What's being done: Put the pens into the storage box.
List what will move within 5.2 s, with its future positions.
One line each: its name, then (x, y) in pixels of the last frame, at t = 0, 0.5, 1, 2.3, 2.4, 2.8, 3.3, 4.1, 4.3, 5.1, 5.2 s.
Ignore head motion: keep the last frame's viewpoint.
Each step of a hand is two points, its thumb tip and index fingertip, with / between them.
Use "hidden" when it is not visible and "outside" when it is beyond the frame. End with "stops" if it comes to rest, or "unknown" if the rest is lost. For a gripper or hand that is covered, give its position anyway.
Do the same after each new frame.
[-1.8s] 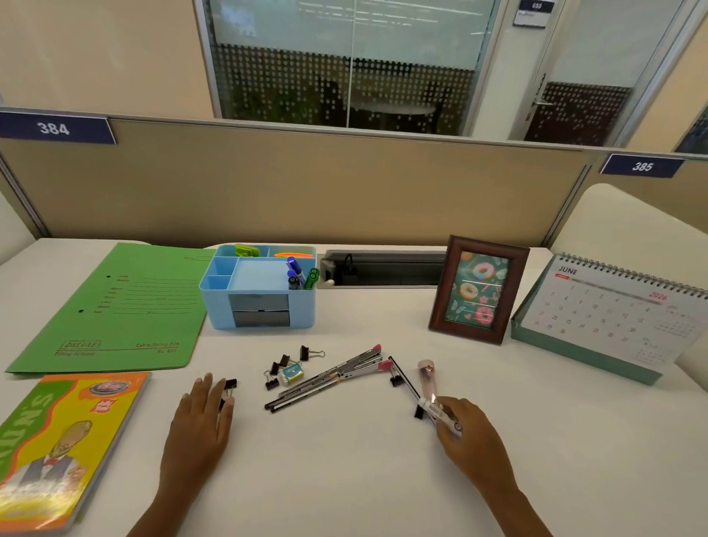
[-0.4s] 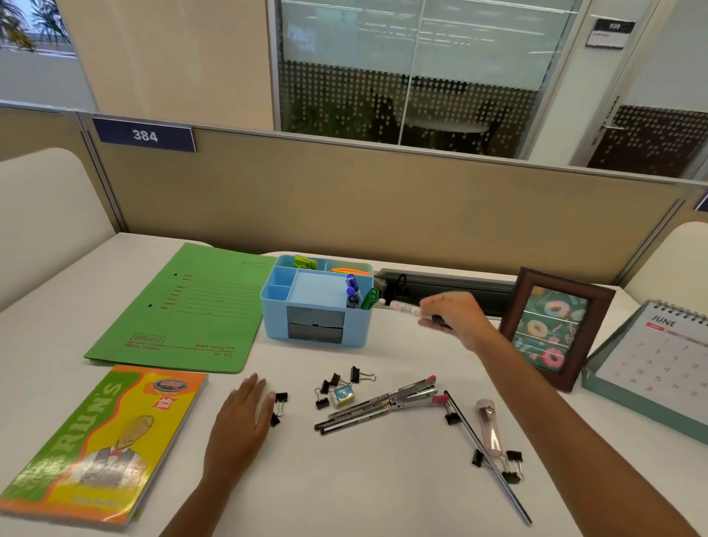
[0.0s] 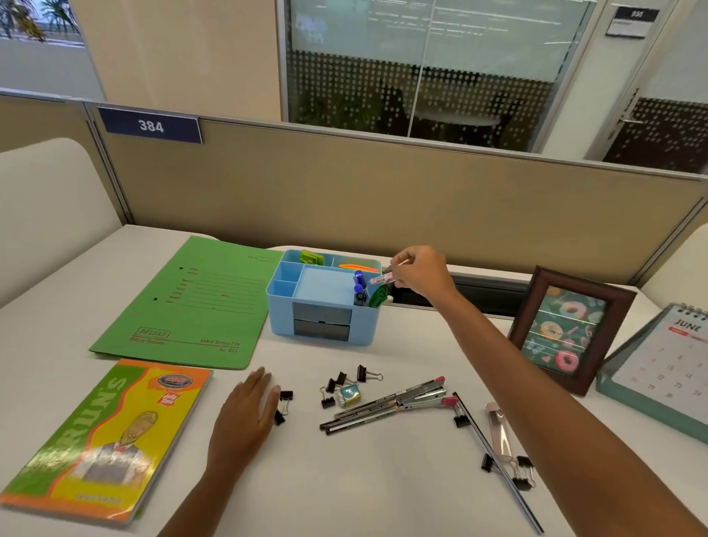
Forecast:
striped pencil: (374, 403) (374, 403) (374, 403) (322, 361) (311, 330) (293, 277) (265, 290) stops
striped pencil: (358, 415) (358, 415) (358, 415) (358, 415) (358, 415) (358, 415) (358, 415) (359, 406) (360, 387) (298, 272) (293, 284)
left hand: (275, 391)/(270, 373) (275, 391)/(269, 372) (267, 395)/(267, 375) (259, 393)/(272, 371) (261, 393)/(273, 375) (266, 399)/(271, 391) (265, 399)/(272, 391) (263, 397)/(269, 386) (264, 396)/(269, 388) (262, 399)/(267, 388) (256, 391)/(262, 379)
right hand: (396, 272)/(391, 267) (379, 271)/(376, 278) (426, 357)/(412, 348) (339, 372)/(337, 367) (329, 340)/(328, 337) (306, 270)/(307, 269) (353, 325)/(344, 325) (380, 428)/(374, 411) (368, 402)/(368, 392) (298, 269)/(297, 265) (298, 274)/(297, 265)

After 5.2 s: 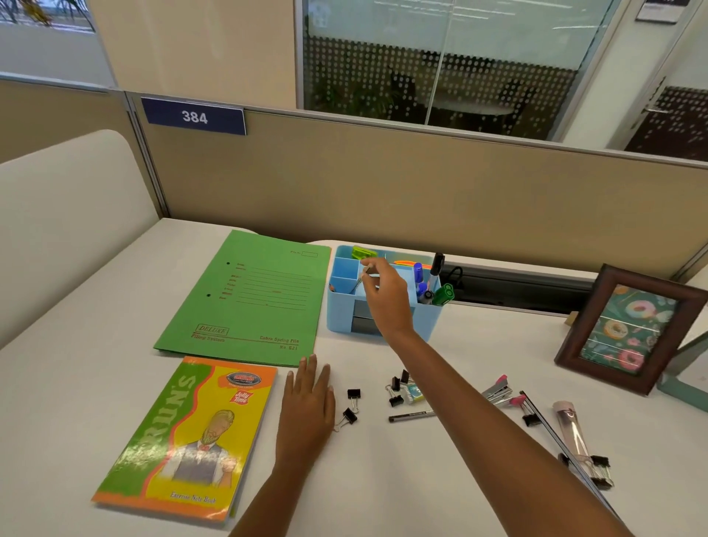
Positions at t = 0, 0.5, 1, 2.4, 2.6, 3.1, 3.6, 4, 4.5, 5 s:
striped pencil: (416, 416) (416, 416) (428, 424) (351, 289) stops
long striped pencil: (568, 452) (568, 452) (568, 452) (568, 452) (568, 452) (568, 452) (570, 436) (517, 379) (426, 257) (375, 254)
left hand: (325, 389)/(325, 377) (312, 376)/(308, 370) (318, 393)/(318, 373) (320, 395)/(319, 380) (320, 395)/(319, 382) (320, 395)/(316, 384) (321, 398)/(316, 387) (320, 399)/(315, 388) (321, 399)/(319, 391) (321, 398)/(321, 388)
right hand: (367, 271)/(363, 262) (407, 392)/(402, 394) (439, 442)/(438, 431) (374, 274)/(373, 258) (411, 309)/(407, 299) (535, 433)/(526, 414) (556, 470)/(557, 440) (506, 373)/(494, 354) (422, 272)/(407, 273) (361, 244)/(356, 253)

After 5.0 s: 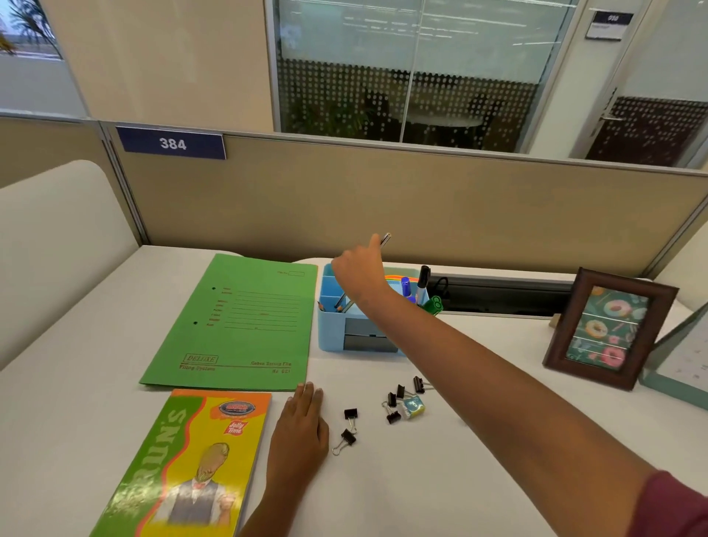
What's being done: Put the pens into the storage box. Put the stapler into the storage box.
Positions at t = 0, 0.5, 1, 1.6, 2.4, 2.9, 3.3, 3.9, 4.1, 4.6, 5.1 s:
long striped pencil: (363, 272) (338, 298) stops
small blue-green eraser box: (413, 406) (413, 406) (413, 406) (414, 396) (343, 276) hidden hidden hidden hidden hidden hidden
clear pink-capped tube: (569, 431) (569, 431) (569, 431) (569, 431) (569, 431) (569, 431) (569, 431) (569, 431) (569, 431) (569, 431) (564, 408)
left hand: (317, 421)/(317, 410) (317, 419)/(316, 408) (317, 420)/(316, 409) (319, 399)/(316, 408) (324, 399)/(314, 400) (319, 397)/(312, 401) (321, 398)/(312, 405) (320, 414)/(312, 409) (329, 417)/(317, 389) (332, 435)/(314, 412) (321, 434)/(309, 399)
right hand: (349, 263)/(344, 272) (362, 297)/(343, 294) (423, 402)/(418, 390) (401, 398)/(407, 380) (340, 279)/(342, 278) (348, 276)/(343, 279) (395, 333)/(384, 327) (446, 444)/(426, 436) (463, 447)/(442, 437) (566, 423)/(560, 413) (553, 410)/(555, 384)

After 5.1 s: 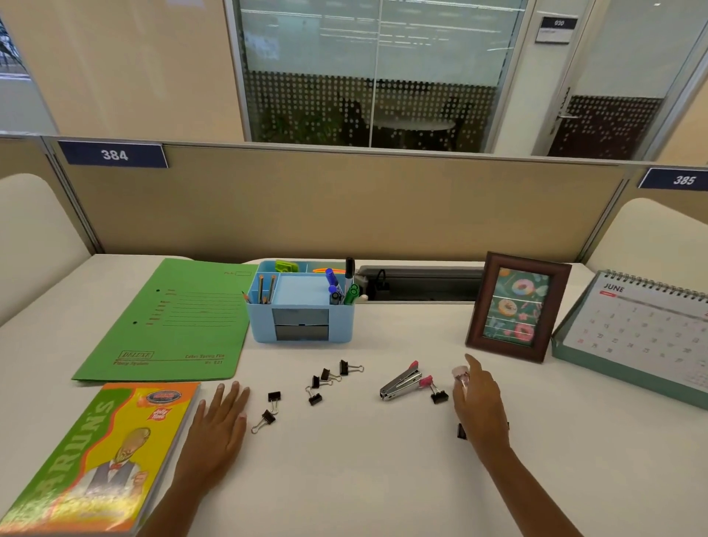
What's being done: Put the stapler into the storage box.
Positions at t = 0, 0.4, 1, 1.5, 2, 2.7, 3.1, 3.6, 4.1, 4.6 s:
clear pink-capped tube: (462, 378) (378, 313) (289, 258) (274, 280) (262, 289) stops
pink and silver stapler: (404, 382) (404, 382) (404, 382) (404, 382) (404, 382) (404, 382) (396, 382) (375, 375) (327, 286) (283, 251)
left hand: (242, 416)/(238, 387) (240, 398)/(243, 365) (246, 394)/(245, 361) (245, 393)/(244, 362) (245, 393)/(244, 361) (242, 391)/(246, 360) stops
right hand: (460, 382)/(464, 358) (371, 317)/(369, 294) (294, 264)/(289, 247) (287, 276)/(274, 264) (323, 331)/(310, 327) (438, 405)/(417, 366) (424, 388)/(401, 364) (390, 382)/(383, 366) (335, 292)/(329, 281) (291, 256)/(291, 229)

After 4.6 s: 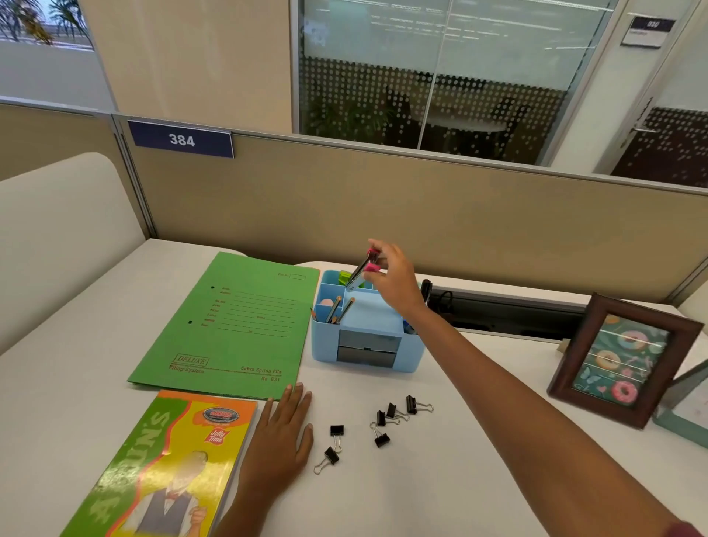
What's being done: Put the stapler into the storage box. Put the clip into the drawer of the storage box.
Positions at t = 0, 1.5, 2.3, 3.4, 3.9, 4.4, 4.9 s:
pink and silver stapler: (363, 269) (334, 294) stops
translucent grey drawer: (368, 341) (368, 341) (368, 341) (368, 341) (368, 352) (367, 361) (367, 361)
left hand: (306, 415)/(308, 378) (308, 410)/(311, 375) (305, 419)/(306, 392) (351, 348)/(358, 347) (346, 365)/(359, 361) (342, 376)/(358, 370) (306, 397)/(314, 382)
right hand: (367, 274)/(369, 243) (373, 309)/(350, 279) (433, 467)/(422, 447) (433, 467)/(420, 448) (433, 468)/(421, 448) (432, 467)/(419, 447) (435, 418)/(407, 382)

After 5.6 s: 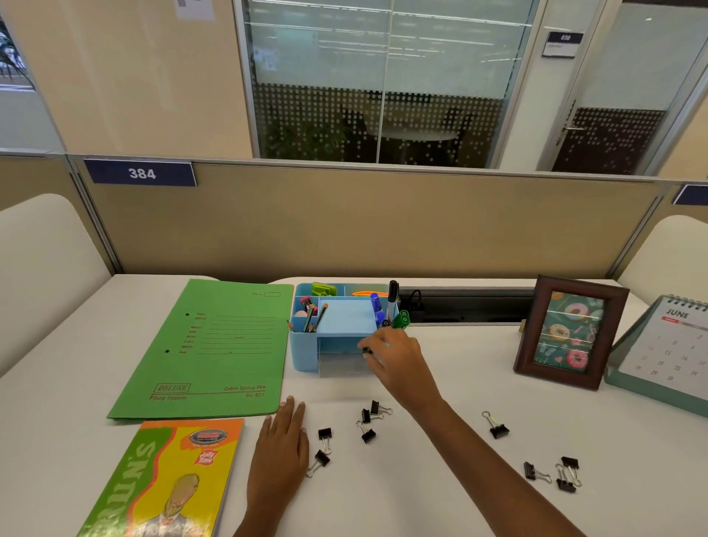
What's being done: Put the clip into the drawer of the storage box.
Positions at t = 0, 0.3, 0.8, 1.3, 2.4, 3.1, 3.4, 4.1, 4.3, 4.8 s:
black binder clip: (367, 351) (356, 357) (358, 365) hidden hidden hidden hidden hidden hidden hidden
black binder clip: (375, 407) (375, 407) (375, 410) (366, 359) (356, 354) stops
black binder clip: (368, 435) (368, 435) (368, 435) (368, 435) (368, 435) (368, 435) (368, 436) (353, 349) hidden hidden
black binder clip: (324, 434) (324, 434) (324, 434) (324, 434) (324, 434) (324, 434) (324, 434) (324, 434) (324, 434) (345, 433)
right hand: (365, 351)/(365, 348) (364, 373)/(358, 355) (385, 420)/(366, 410) (371, 362)/(365, 359) (367, 409)/(364, 404) (354, 387)/(353, 392) (363, 441)/(357, 428) (354, 350)/(350, 341) (337, 407)/(321, 399) (347, 423)/(334, 416)

